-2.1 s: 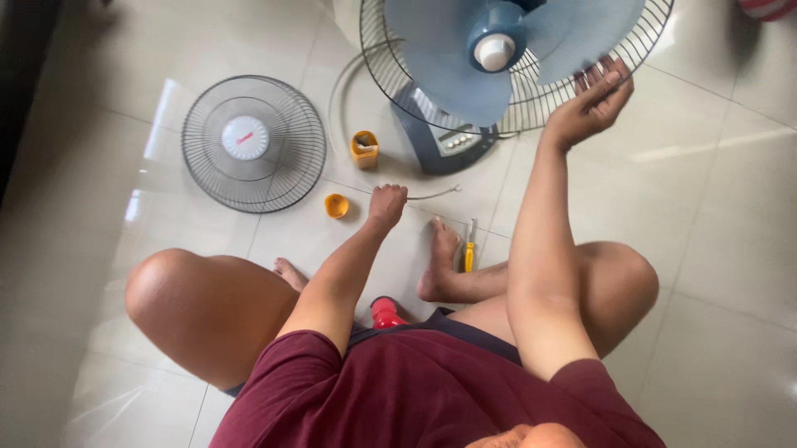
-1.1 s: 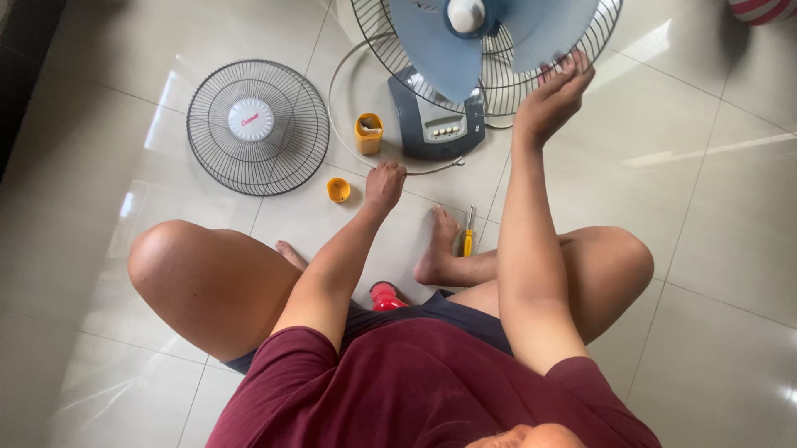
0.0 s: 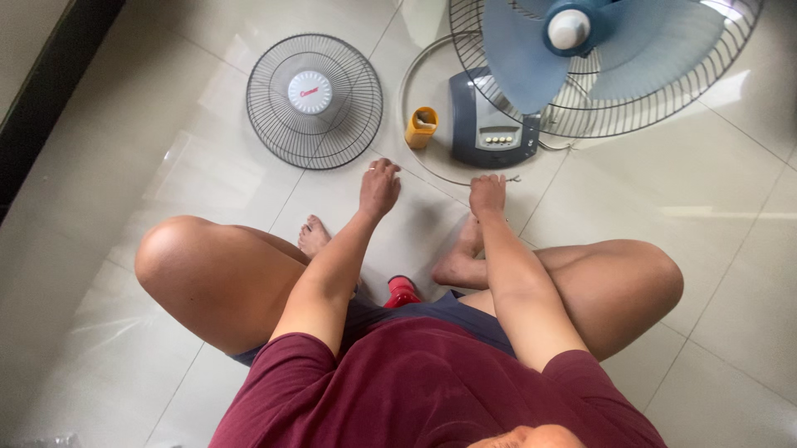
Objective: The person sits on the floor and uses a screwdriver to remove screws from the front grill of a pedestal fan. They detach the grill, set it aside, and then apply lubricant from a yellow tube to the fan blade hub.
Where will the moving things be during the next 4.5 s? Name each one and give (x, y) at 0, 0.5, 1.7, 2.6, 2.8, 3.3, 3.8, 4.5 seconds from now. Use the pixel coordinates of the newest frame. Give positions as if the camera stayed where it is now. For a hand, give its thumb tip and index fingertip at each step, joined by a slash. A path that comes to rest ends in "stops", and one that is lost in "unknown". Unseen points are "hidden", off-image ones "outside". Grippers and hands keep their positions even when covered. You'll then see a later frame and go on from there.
pedestal fan with blue blades: (563, 47) (563, 47) (563, 47) (550, 48) (558, 44) (566, 29) stops
grey power cord: (408, 147) (401, 145) (462, 178) stops
white blade hub knob: (568, 30) (568, 30) (568, 30) (568, 30) (568, 30) (560, 63) (553, 64) (548, 62)
left hand: (398, 181)/(399, 171) (362, 181)/(347, 172) (452, 10)/outside (438, 53)/(414, 52) (449, 50)/(416, 38) (507, 61)/(500, 63) (512, 44)/(518, 52) (524, 33)/(523, 48)
right hand: (473, 183)/(471, 184) (410, 181)/(415, 183) (617, 116)/(646, 121) (674, 84)/(670, 70) (680, 83)/(688, 73) (543, 61)/(569, 64) (535, 62)/(562, 78) (533, 58)/(563, 78)

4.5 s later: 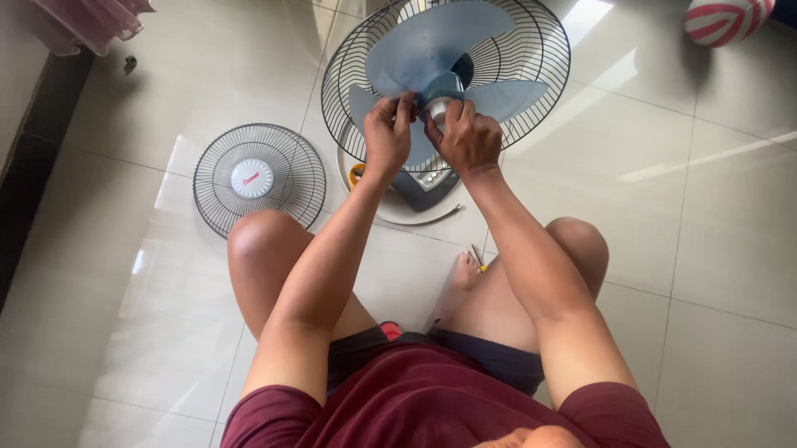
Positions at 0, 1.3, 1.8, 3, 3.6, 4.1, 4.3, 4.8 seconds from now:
left hand: (410, 95)/(415, 105) (414, 100)/(415, 112) (412, 104)/(415, 121) (413, 116)/(422, 123) (433, 124)/(433, 116) (430, 119)/(432, 105) (425, 118)/(428, 100) (425, 123)/(429, 111)
right hand: (426, 110)/(456, 119) (432, 112)/(457, 114) (437, 104)/(444, 127) (431, 117)/(449, 104) (443, 125)/(442, 107) (442, 125)/(445, 103) stops

